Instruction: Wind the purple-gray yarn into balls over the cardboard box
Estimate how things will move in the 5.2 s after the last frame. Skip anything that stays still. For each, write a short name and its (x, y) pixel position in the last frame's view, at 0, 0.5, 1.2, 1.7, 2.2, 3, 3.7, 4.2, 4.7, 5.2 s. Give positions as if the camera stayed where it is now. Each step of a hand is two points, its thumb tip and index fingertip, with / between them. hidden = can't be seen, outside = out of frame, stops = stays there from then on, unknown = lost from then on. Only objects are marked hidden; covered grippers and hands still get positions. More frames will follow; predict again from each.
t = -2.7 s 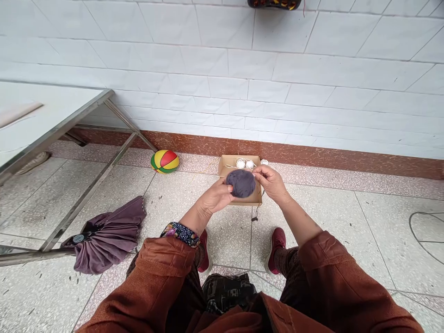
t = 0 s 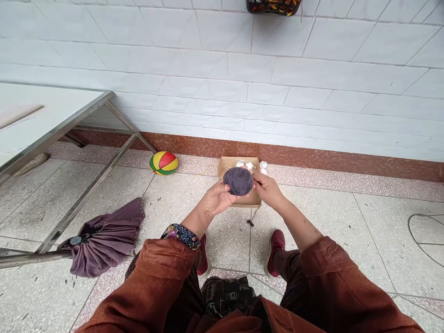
purple-gray yarn ball: (238, 181) (233, 175) (244, 187) (235, 181) (239, 181) (245, 192) (243, 193) (239, 181) (236, 182) (242, 187)
small tangled yarn clump: (250, 223) (249, 225) (254, 225) (251, 217) (245, 215) (250, 226) (256, 220) (260, 216) (248, 202) hidden
left hand: (233, 187)/(245, 170) (236, 177)/(235, 170) (241, 192)/(248, 173) (240, 189)/(236, 175) (237, 185)/(243, 168) (246, 199)/(251, 177) (247, 200)/(247, 179) (235, 186)/(242, 169) (243, 188)/(240, 175) (237, 187)/(247, 171)
right hand: (249, 180)/(248, 185) (243, 192)/(242, 195) (251, 179)/(251, 184) (244, 190)/(244, 195) (251, 180)/(248, 184) (252, 176)/(252, 181) (253, 180)/(251, 184) (249, 183)/(251, 189) (250, 185)/(249, 190) (251, 179)/(251, 185)

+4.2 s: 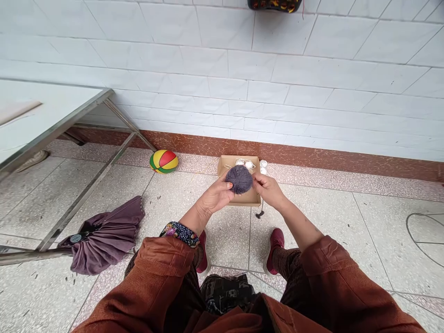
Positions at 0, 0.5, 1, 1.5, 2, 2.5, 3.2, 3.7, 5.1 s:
purple-gray yarn ball: (239, 179) (236, 180) (242, 185) (231, 174) (242, 196) (244, 193) (238, 185) (236, 175) (237, 177)
small tangled yarn clump: (259, 215) (248, 200) hidden hidden hidden hidden (256, 215) (256, 197) (253, 192)
left hand: (235, 184)/(242, 167) (243, 187)/(240, 173) (236, 185)/(247, 170) (234, 174)/(232, 166) (245, 192)/(248, 182) (246, 194)/(250, 178) (244, 192)/(241, 175) (235, 181)/(238, 166) (235, 184)/(238, 161)
right hand: (249, 182)/(250, 187) (250, 184)/(249, 188) (251, 178)/(251, 184) (245, 188)/(244, 193) (247, 183)/(248, 187) (252, 179)/(252, 183) (251, 181)/(250, 186) (248, 182)/(249, 187) (245, 196)/(243, 192)

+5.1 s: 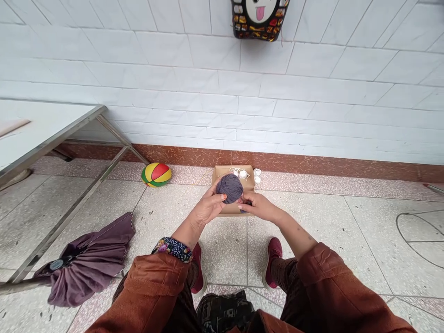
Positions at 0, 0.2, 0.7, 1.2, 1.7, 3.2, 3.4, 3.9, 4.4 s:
purple-gray yarn ball: (230, 189) (231, 188) (211, 169) (229, 181) (230, 188) (173, 234) (156, 237) (156, 236) (253, 218)
small tangled yarn clump: (246, 203) (246, 202) (231, 181) (254, 195) (263, 187) (264, 227) (266, 239) (273, 227) hidden
left hand: (227, 196)/(230, 173) (228, 196)/(231, 172) (210, 174)/(212, 162) (226, 188)/(231, 167) (226, 195)/(232, 174) (166, 244)/(171, 220) (149, 250)/(157, 225) (151, 254)/(148, 215) (253, 218)/(256, 202)
right hand: (239, 206)/(237, 203) (241, 208)/(238, 204) (251, 190)/(245, 185) (241, 203)/(243, 189) (258, 187)/(256, 181) (273, 241)/(276, 236) (275, 241)/(278, 232) (269, 230)/(269, 225) (261, 229)/(255, 213)

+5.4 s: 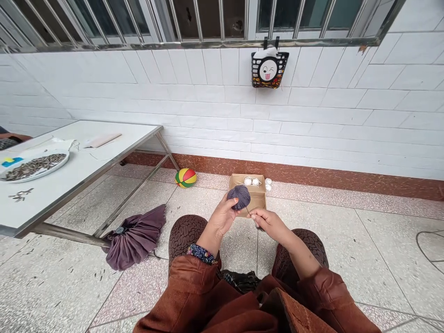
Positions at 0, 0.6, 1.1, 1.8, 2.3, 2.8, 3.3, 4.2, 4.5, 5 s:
purple-gray yarn ball: (239, 197) (242, 215) (232, 206) (222, 203) (222, 202) (213, 201) (197, 197) (232, 209) (234, 213) (232, 219)
small tangled yarn clump: hidden hidden (253, 210) (258, 208) (264, 204) (273, 205) (279, 212) (259, 270) (257, 253) (253, 226)
left hand: (239, 199)/(239, 191) (236, 219)/(245, 200) (221, 205)/(235, 193) (211, 204)/(221, 195) (212, 205)/(222, 194) (203, 204)/(214, 192) (185, 203)/(196, 192) (227, 206)/(232, 204) (237, 220)/(235, 205) (221, 220)/(234, 203)
right hand: (251, 216)/(248, 220) (247, 200)/(245, 205) (254, 213)/(251, 205) (261, 209)/(259, 208) (265, 206)/(263, 199) (273, 207)/(270, 204) (279, 214)/(275, 206) (243, 225)/(240, 229) (246, 221)/(244, 226) (255, 217)/(251, 216)

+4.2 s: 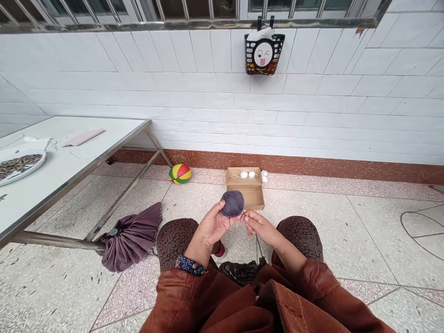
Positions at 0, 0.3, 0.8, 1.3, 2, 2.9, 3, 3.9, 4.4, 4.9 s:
purple-gray yarn ball: (232, 203) (234, 207) (233, 213) (229, 211) (237, 220) (214, 207) (202, 203) (246, 226) (241, 229) (246, 222)
small tangled yarn clump: (262, 262) (259, 245) (255, 219) (245, 220) (251, 204) (261, 208) (260, 208) (256, 210) (260, 206) (252, 205)
left hand: (227, 201)/(232, 199) (238, 214)/(235, 199) (222, 215)/(234, 197) (217, 213)/(230, 194) (229, 223)/(241, 202) (203, 209)/(213, 193) (195, 206)/(205, 191) (241, 231)/(251, 212) (234, 232)/(248, 214) (240, 223)/(250, 208)
right hand: (244, 219)/(241, 223) (248, 214)/(246, 220) (256, 211)/(252, 209) (246, 222)/(249, 221) (259, 212)/(261, 210) (266, 204)/(258, 204) (267, 204)/(260, 202) (261, 211)/(257, 202) (263, 204)/(263, 205) (255, 211)/(254, 209)

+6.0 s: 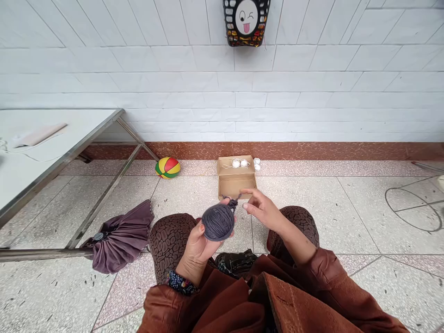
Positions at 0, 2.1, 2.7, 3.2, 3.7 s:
purple-gray yarn ball: (218, 222) (231, 197) (219, 194) (231, 211) (218, 199)
small tangled yarn clump: (232, 204) (250, 241) (252, 237) (254, 234) hidden
left hand: (206, 225)/(222, 200) (235, 207)/(233, 187) (225, 201)/(217, 183) (225, 222)/(229, 191) (222, 207)/(216, 188)
right hand: (243, 207)/(239, 197) (230, 171)/(231, 179) (228, 214)/(227, 220) (231, 189)/(231, 195) (229, 214)/(232, 219)

